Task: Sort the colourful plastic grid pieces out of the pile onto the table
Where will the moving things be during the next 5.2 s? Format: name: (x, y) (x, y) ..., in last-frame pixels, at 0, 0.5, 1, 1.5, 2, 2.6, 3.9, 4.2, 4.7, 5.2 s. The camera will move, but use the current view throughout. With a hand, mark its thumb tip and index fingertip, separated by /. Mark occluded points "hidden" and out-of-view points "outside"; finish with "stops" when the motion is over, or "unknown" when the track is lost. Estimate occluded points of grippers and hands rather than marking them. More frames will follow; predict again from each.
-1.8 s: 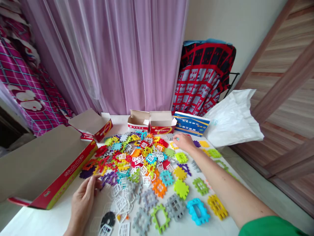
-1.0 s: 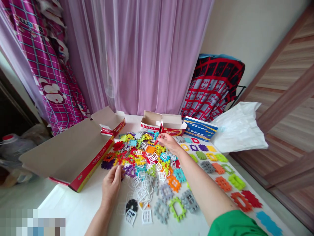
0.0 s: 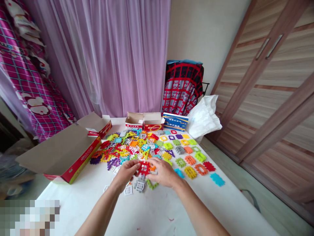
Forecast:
red grid piece: (144, 168) (176, 164) (194, 171) (193, 173) (191, 174) (191, 175) (194, 179) (194, 178) (198, 171) (162, 147)
left hand: (142, 163)/(141, 164) (129, 160)/(127, 158) (105, 169)/(105, 167) (108, 169)/(108, 168) (108, 168)/(108, 167) (107, 170)/(108, 168) (157, 148)/(158, 145) (152, 149)/(153, 147) (160, 152)/(163, 144) (156, 154)/(157, 148)
right hand: (147, 177)/(144, 162) (178, 170)/(180, 161) (197, 179)/(200, 170) (195, 179)/(198, 171) (195, 180)/(197, 171) (193, 180)/(196, 172) (195, 180)/(199, 174) (195, 179)/(198, 173) (198, 172)/(201, 166) (163, 147)/(166, 144)

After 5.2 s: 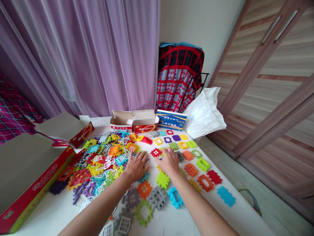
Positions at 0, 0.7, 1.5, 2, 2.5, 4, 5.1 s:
long red plastic piece: (147, 140) (147, 140) (148, 143) (117, 163) (111, 172) (111, 172) hidden
light blue grid piece: (144, 177) (144, 177) (144, 177) (144, 177) (144, 177) (147, 169) (149, 171)
left hand: (149, 165)/(150, 155) (149, 165)/(149, 158) (146, 142)/(147, 138) (107, 163)/(118, 155) (126, 230)/(128, 193) (90, 204)/(95, 189) (82, 191)/(85, 181)
right hand: (157, 156)/(160, 151) (152, 156)/(150, 155) (155, 153)/(152, 151) (144, 160)/(141, 154) (146, 170)/(146, 165) (147, 174)/(150, 164) unknown

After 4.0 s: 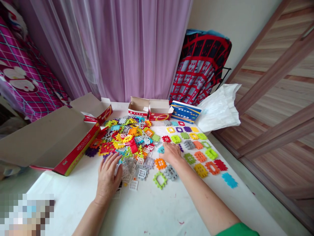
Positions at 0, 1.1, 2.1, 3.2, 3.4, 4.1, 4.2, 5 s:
long red plastic piece: (133, 147) hidden (105, 157) (100, 160) stops
yellow grid piece: hidden hidden hidden (159, 157) (160, 162) (166, 163) (179, 157) (170, 133)
left hand: (120, 165)/(122, 156) (113, 156)/(113, 150) (101, 161)/(99, 158) (138, 161)/(139, 160) (157, 161)/(155, 161) (159, 160)/(157, 159) (152, 159)/(151, 157) (142, 166)/(144, 163)

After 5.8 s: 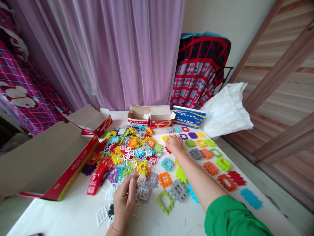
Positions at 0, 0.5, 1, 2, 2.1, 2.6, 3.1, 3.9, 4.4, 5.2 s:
yellow grid piece: hidden hidden hidden hidden hidden (141, 157) (141, 157) (143, 154) (172, 151) (150, 182)
left hand: (134, 180)/(137, 177) (113, 170)/(118, 169) (113, 170)/(119, 169) (114, 169)/(120, 169) (114, 169)/(119, 169) (114, 169)/(119, 168) (115, 169)/(120, 169) (116, 169)/(120, 169) (116, 169)/(120, 169) (143, 181)/(142, 175)
right hand: (166, 140)/(167, 140) (150, 143)/(146, 140) (145, 145)/(145, 145) (141, 143)/(140, 143) (140, 145)/(139, 144) (142, 161)/(140, 159) (144, 160)/(141, 152) (145, 159)/(147, 151) (172, 156)/(176, 147) (152, 181)/(145, 177)

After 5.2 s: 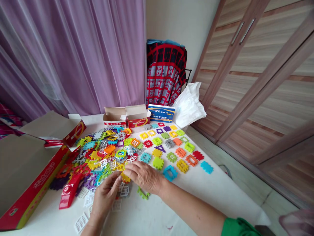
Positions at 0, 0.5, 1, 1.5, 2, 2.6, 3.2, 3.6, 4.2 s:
yellow grid piece: (127, 176) (123, 169) (122, 169) (135, 152) (145, 135) (145, 135) (143, 136) (141, 137) (141, 137)
left hand: (123, 178)/(122, 174) (123, 175)/(122, 179) (121, 175)/(120, 180) (117, 173)/(120, 172) (105, 175)/(107, 174) (107, 176)/(109, 176) (103, 176)/(106, 175) (78, 178)/(85, 179) (78, 177)/(87, 179)
right hand: (131, 175)/(123, 173) (136, 170)/(132, 167) (127, 178)/(130, 163) (138, 158)/(140, 150) (146, 138)/(150, 135) (146, 138)/(149, 136) (146, 139)/(147, 137) (122, 150)/(120, 150) (92, 169)/(97, 167)

